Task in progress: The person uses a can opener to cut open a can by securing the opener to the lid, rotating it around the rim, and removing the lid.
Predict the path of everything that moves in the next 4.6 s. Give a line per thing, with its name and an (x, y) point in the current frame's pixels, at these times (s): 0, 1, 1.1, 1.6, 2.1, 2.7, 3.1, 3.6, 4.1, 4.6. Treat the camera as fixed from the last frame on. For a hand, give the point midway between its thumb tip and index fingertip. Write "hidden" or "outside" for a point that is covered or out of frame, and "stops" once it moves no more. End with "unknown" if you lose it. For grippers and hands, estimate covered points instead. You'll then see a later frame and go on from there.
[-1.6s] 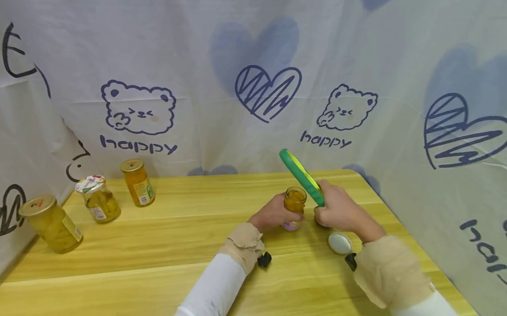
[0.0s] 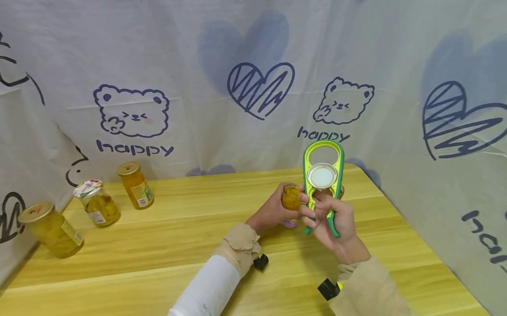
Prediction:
green and yellow jar opener: (323, 183) (330, 193) (330, 194) (329, 201) (328, 202) (334, 201) (349, 196) (354, 197) stops
white patterned jar lid: (322, 176) (329, 187) (329, 189) (329, 195) (326, 195) (327, 190) (308, 199) (306, 233) (307, 241) (308, 240)
left hand: (296, 196) (326, 185) (327, 186) (326, 195) (323, 198) (322, 190) (306, 199) (304, 231) (304, 240) (306, 239)
right hand: (304, 194) (319, 211) (319, 213) (318, 223) (313, 222) (319, 220) (325, 208) (327, 203) stops

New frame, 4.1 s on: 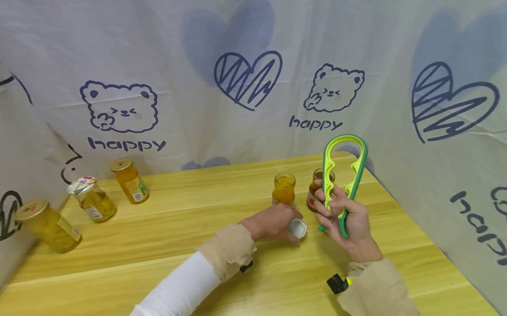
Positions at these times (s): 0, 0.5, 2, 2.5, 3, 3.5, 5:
green and yellow jar opener: (341, 183) (341, 184) (336, 185) (333, 185) (332, 185) (332, 185) (314, 190)
left hand: (296, 229) (298, 227) (298, 225) (269, 209) (185, 168) (150, 164) (140, 169)
right hand: (317, 190) (316, 192) (312, 193) (311, 194) (311, 194) (309, 195) (296, 196)

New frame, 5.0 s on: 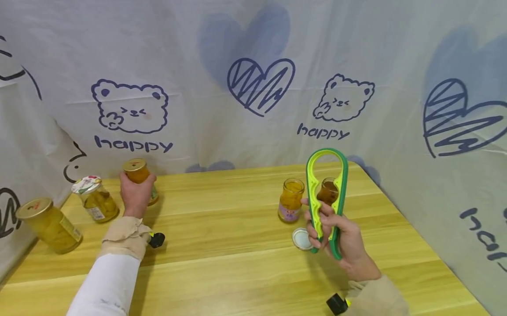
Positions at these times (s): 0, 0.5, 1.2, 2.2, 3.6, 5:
green and yellow jar opener: (326, 198) (325, 198) (325, 201) (322, 201) (287, 178) (255, 188)
orange fruit jar with green label: (141, 183) (157, 184) (181, 189) (231, 200) (258, 210) (255, 212)
gold jar lid with white inside: (135, 165) (152, 166) (176, 171) (229, 182) (258, 191) (257, 190)
left hand: (145, 170) (165, 168) (189, 173) (241, 189) (269, 201) (269, 199)
right hand: (307, 204) (305, 208) (305, 209) (302, 209) (289, 195) (269, 201)

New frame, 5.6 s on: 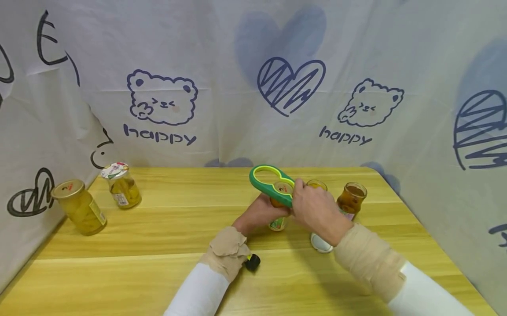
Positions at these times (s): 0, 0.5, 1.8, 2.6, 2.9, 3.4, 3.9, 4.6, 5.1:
green and yellow jar opener: (278, 187) (278, 189) (279, 188) (301, 177) (302, 191) (303, 196) (304, 195) (299, 202) (299, 214)
gold jar lid with white inside: (284, 188) (283, 189) (284, 187) (300, 180) (302, 190) (305, 192) (308, 189) (304, 197) (298, 209)
left hand: (291, 199) (290, 204) (289, 206) (288, 202) (288, 199) (287, 195) (282, 188) (274, 175) (294, 207)
right hand: (293, 200) (297, 199) (298, 196) (299, 202) (296, 213) (290, 214) (289, 211) (285, 216) (287, 232)

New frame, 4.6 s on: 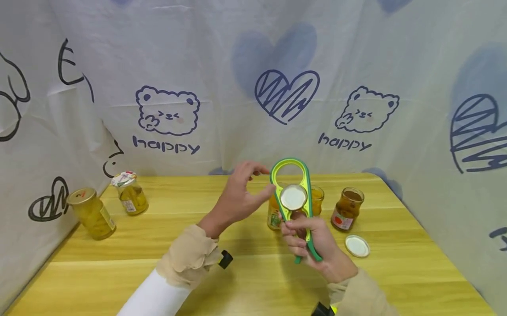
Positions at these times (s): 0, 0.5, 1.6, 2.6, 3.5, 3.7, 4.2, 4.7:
green and yellow jar opener: (294, 204) (293, 216) (314, 221) (345, 210) (342, 212) (341, 212) (336, 213) (330, 215)
gold jar lid with white inside: (293, 197) (289, 209) (287, 209) (289, 245) (285, 243) stops
left hand: (270, 179) (290, 209) (293, 212) (289, 244) (278, 232) (257, 217) (166, 173) (132, 175)
right hand: (281, 218) (282, 233) (299, 232) (324, 220) (322, 221) (320, 222) (315, 226) (311, 229)

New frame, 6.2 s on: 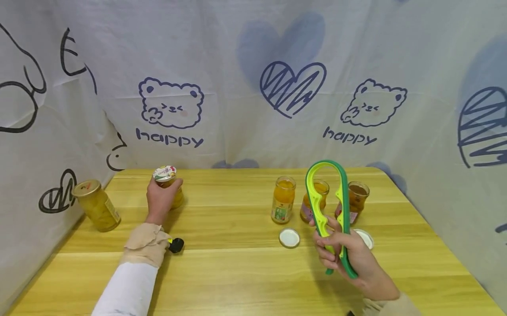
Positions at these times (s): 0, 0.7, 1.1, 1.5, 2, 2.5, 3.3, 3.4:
green and yellow jar opener: (330, 213) (327, 214) (326, 214) (326, 214) (324, 215) (307, 206) (242, 185) (243, 185)
yellow fruit jar with patterned lid: (169, 188) (195, 190) (217, 195) (231, 199) (246, 204) (246, 203) (238, 209) (238, 208)
left hand: (176, 175) (202, 179) (224, 184) (240, 189) (255, 194) (255, 195) stops
right hand: (312, 226) (309, 227) (308, 228) (308, 228) (306, 229) (295, 223) (257, 197) (256, 198)

